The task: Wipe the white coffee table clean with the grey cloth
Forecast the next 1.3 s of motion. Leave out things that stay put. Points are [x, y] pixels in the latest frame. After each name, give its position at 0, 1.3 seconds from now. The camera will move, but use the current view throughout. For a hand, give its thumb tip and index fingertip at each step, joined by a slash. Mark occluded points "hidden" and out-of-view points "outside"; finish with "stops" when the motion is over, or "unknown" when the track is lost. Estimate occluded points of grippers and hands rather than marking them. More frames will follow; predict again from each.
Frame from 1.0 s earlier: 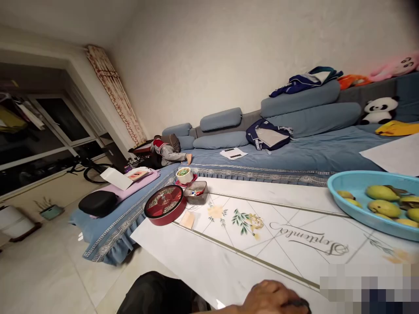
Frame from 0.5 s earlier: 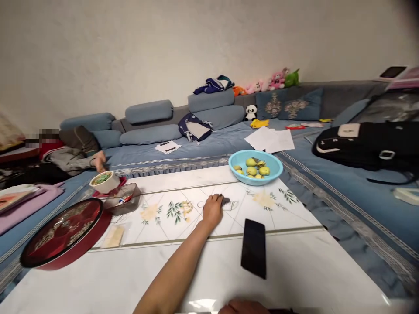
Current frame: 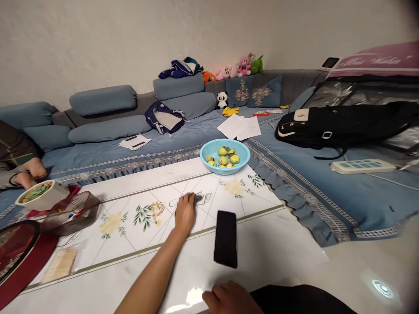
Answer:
grey cloth: [195, 198] [142, 287]
left hand: [189, 206]/[195, 195] [129, 304]/[139, 277]
right hand: [207, 308]/[209, 302] outside

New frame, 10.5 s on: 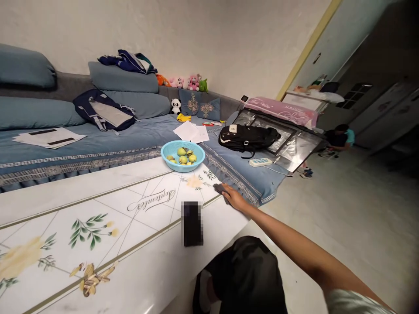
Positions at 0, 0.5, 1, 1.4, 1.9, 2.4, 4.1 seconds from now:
grey cloth: [219, 188] [219, 193] [216, 195] [214, 221] [184, 241] [151, 233] hidden
black smartphone: [192, 223] [192, 223] [189, 237] outside outside outside [216, 193]
right hand: [223, 193]/[218, 187] [213, 202]/[207, 193] [215, 198]/[210, 191] [211, 231]/[204, 222] [182, 253]/[174, 241] [137, 249]/[130, 237] unknown

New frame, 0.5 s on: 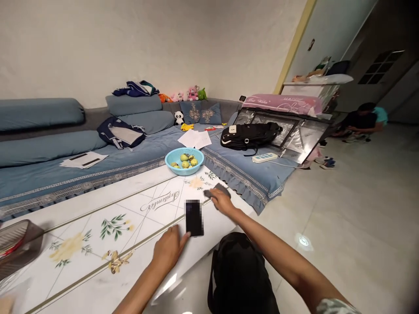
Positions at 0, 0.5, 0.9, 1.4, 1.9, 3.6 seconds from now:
grey cloth: [218, 191] [215, 193] [213, 216] [188, 233] [160, 228] hidden
black smartphone: [194, 217] [192, 230] outside outside outside [215, 191]
left hand: [186, 234]/[180, 233] [198, 241]/[184, 223] outside/[156, 296] outside outside [228, 197]/[212, 187]
right hand: [213, 199]/[208, 192] [215, 195]/[211, 190] [211, 225]/[205, 217] [186, 244]/[179, 234] [150, 241]/[144, 232] unknown

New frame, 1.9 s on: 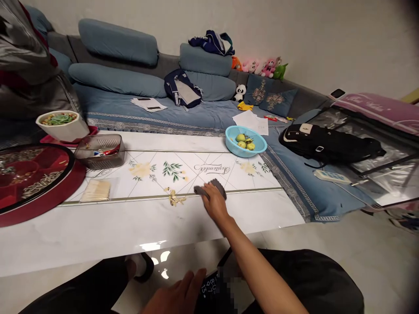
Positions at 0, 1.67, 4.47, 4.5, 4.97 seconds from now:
grey cloth: [211, 189] hidden [211, 203] [213, 207] [208, 178]
black smartphone: [213, 293] [272, 183] [264, 186] stops
left hand: [190, 312]/[202, 271] [287, 196]/[271, 178] unknown

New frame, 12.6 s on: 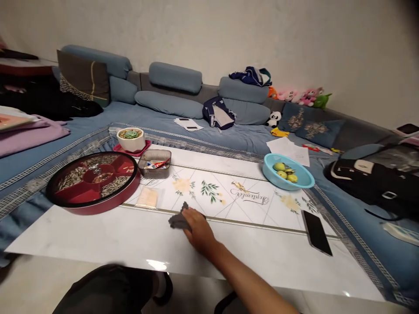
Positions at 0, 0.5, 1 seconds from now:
grey cloth: [181, 219] [177, 173] [179, 230]
right hand: [189, 223]/[183, 207] [180, 180]/[176, 172] [190, 243]/[191, 221]

